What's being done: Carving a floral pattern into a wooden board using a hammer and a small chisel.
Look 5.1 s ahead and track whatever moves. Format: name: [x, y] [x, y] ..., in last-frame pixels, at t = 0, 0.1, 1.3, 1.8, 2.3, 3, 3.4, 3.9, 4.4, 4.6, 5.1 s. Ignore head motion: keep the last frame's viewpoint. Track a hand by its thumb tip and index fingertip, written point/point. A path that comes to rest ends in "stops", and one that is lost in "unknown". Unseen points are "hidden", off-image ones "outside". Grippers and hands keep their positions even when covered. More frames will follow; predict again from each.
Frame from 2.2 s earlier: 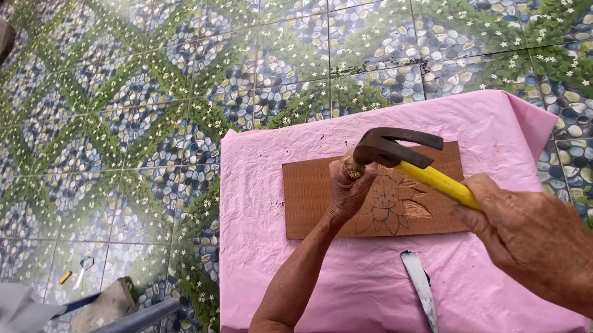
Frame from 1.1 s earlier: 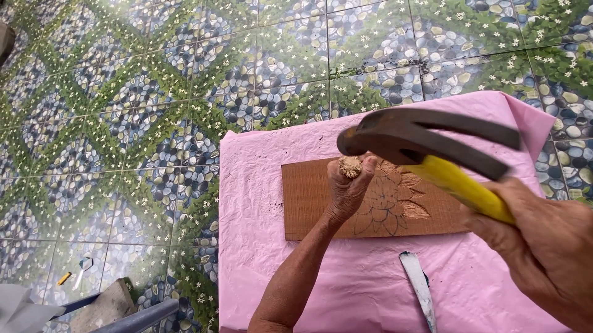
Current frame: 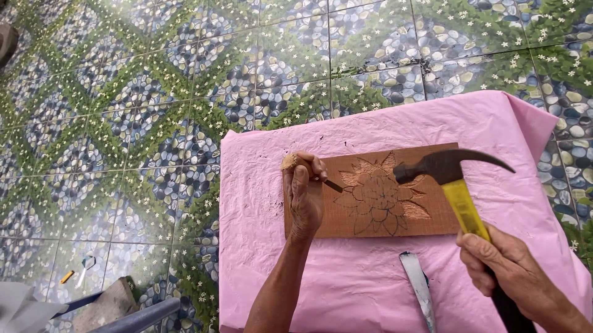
claw hammer with yellow and black handle: [468, 215] [459, 219] [451, 220] [449, 220] [450, 219] [450, 219] [487, 211] [488, 216] [487, 224] [477, 227] [470, 229]
small wooden-handled chisel: [313, 173] [314, 175] [334, 173] [335, 169] [338, 167] [370, 163] [381, 167] [383, 176] [334, 162] [331, 162] [345, 167]
left hand: [301, 167]/[312, 161] [301, 167]/[310, 163] [328, 174]/[337, 158] [341, 173]/[340, 164] [345, 171]/[343, 163] [383, 174]/[360, 146] [396, 174]/[389, 153] [395, 183]/[390, 168] [340, 168]/[348, 157] [338, 170]/[343, 159] [353, 175]/[358, 163]
right hand: [467, 239]/[459, 245] [458, 240]/[451, 246] [446, 237]/[440, 241] [446, 238]/[438, 242] [447, 237]/[440, 241] [446, 237]/[439, 242] [472, 240]/[466, 233] [483, 250]/[485, 235] [476, 248]/[468, 247] [469, 251]/[461, 249] [462, 253]/[455, 252]

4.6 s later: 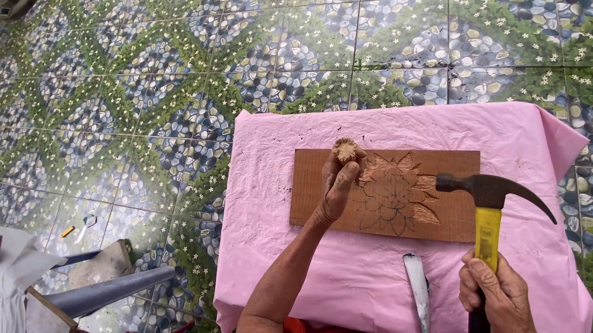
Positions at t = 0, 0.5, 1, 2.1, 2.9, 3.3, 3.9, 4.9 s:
claw hammer with yellow and black handle: [486, 240] [478, 241] [476, 238] [555, 237] [502, 235] [487, 245] [474, 248] [474, 248]
small wooden-handled chisel: [348, 155] [362, 162] [371, 166] [377, 170] [342, 164] [332, 174] [305, 207] [266, 226]
white tapered brush with blue tip: [418, 289] [418, 289] [418, 289] [418, 289] [418, 289] [418, 289] [418, 289] [340, 210]
left hand: [355, 164]/[361, 154] [370, 171]/[376, 159] [381, 175]/[382, 167] [391, 176]/[385, 159] [357, 168]/[358, 164] [343, 175]/[347, 170] [317, 205]/[321, 207] [273, 224]/[273, 220]
right hand: [473, 263]/[465, 260] [466, 263]/[459, 261] [466, 262]/[457, 261] [541, 259]/[533, 242] [488, 264]/[482, 259] [477, 271]/[481, 277] [452, 277]/[451, 250] [345, 223]/[332, 203]

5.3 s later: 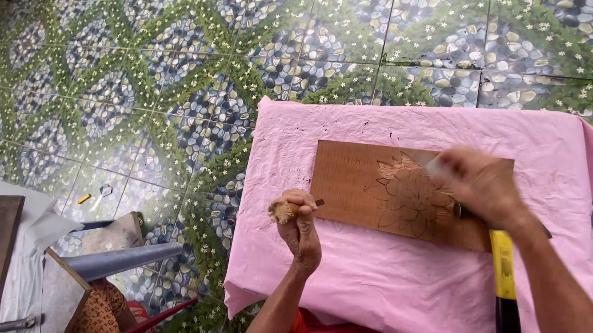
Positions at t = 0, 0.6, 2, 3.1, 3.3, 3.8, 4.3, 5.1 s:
claw hammer with yellow and black handle: [504, 265] [504, 265] [477, 248] stops
small wooden-handled chisel: [294, 209] [313, 189] [358, 154] [347, 154] [343, 154] [342, 153] [356, 149] [358, 161]
white tapered brush with blue tip: [437, 169] [414, 288] [420, 282] stops
left hand: [303, 206]/[306, 207] [329, 186]/[329, 184] [362, 159]/[372, 147] [344, 141]/[344, 138] [330, 141]/[334, 133] [330, 136]/[340, 134] [353, 141]/[352, 131] [365, 155]/[366, 148]
right hand: [431, 171]/[435, 169] [417, 297]/[422, 288] [465, 277]/[465, 269] [466, 276]/[453, 251] [464, 275]/[452, 251] stops

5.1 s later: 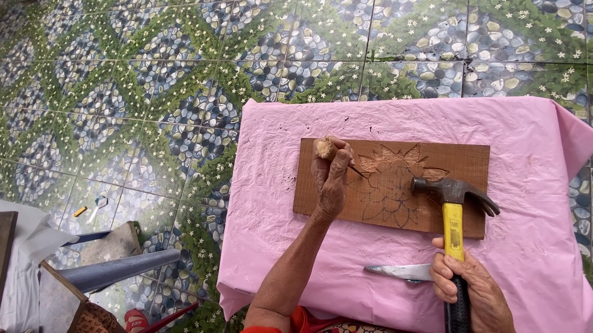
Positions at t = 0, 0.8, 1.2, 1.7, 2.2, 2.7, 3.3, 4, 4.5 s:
claw hammer with yellow and black handle: [454, 237] [453, 237] [454, 237] [497, 233] [480, 219] [447, 215] [472, 210] [438, 222] [452, 200]
small wooden-handled chisel: [337, 157] [348, 164] [353, 165] [365, 166] [364, 163] [353, 159] [346, 161] [361, 165] [367, 162]
left hand: [344, 151]/[344, 144] [361, 163]/[358, 155] [369, 167]/[362, 158] [381, 166]/[373, 157] [380, 164]/[371, 155] [370, 161]/[367, 145] [362, 158]/[363, 161] [376, 165]/[377, 155] [381, 163]/[375, 156]
right hand: [447, 262]/[433, 241] [447, 261]/[433, 242] [443, 257]/[432, 240] [474, 260]/[482, 226] [474, 259]/[464, 214] [449, 252]/[443, 219] [466, 247]/[452, 233] [441, 259]/[441, 229] [460, 236]/[468, 215]

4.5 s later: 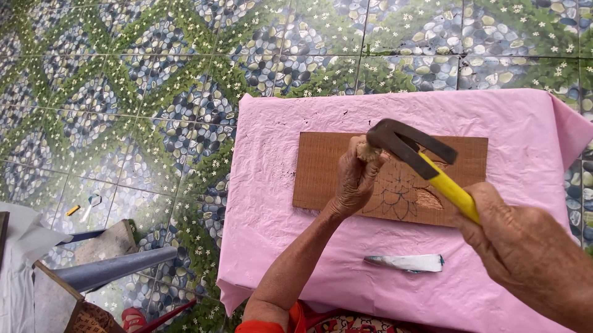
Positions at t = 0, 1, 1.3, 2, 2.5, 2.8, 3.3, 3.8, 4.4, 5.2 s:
claw hammer with yellow and black handle: [452, 191] [460, 207] [458, 210] [483, 221] [443, 194] [446, 198] [438, 207] [452, 214] [460, 200] [453, 216]
small wooden-handled chisel: [367, 154] [350, 155] [353, 157] [364, 157] [348, 154] [350, 154] [364, 167] [366, 164] [347, 158] [371, 162]
left hand: [382, 155]/[375, 148] [366, 153]/[363, 149] [371, 159]/[367, 142] [380, 157]/[371, 154] [365, 153]/[365, 151] [368, 153]/[367, 149] [381, 165]/[375, 147] [377, 163]/[371, 146] [364, 154]/[365, 156] [384, 163]/[379, 146]
right hand: [460, 227]/[468, 206] [464, 250]/[460, 221] [460, 252]/[458, 214] [465, 241]/[507, 242] [445, 231]/[448, 216] [448, 238]/[452, 218] [438, 242]/[440, 216] [462, 248]/[464, 217] [461, 237]/[458, 220] [450, 248]/[453, 226]

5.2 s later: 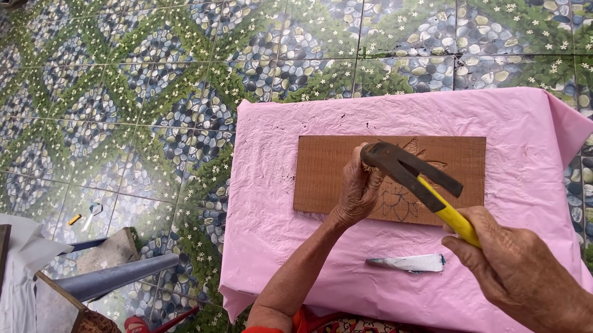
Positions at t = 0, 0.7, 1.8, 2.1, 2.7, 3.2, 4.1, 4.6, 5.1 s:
claw hammer with yellow and black handle: [451, 216] [454, 213] [464, 206] [486, 216] [488, 236] stops
small wooden-handled chisel: [368, 165] [364, 163] [350, 163] [322, 158] [321, 172] [348, 161] [357, 157] [364, 157] [387, 155]
left hand: [381, 166]/[376, 149] [379, 162]/[376, 153] [364, 160]/[367, 162] [337, 156]/[338, 144] [325, 173]/[328, 163] [361, 164]/[360, 151] [369, 160]/[368, 147] [374, 162]/[377, 155] [401, 165]/[394, 152]
right hand: [449, 249]/[451, 227] [451, 244]/[449, 202] [464, 240]/[463, 240] [471, 238]/[467, 241] [482, 258]/[472, 259] [477, 257]/[470, 259] [476, 256]/[473, 263] [476, 255]/[475, 264] [470, 256]/[468, 261]

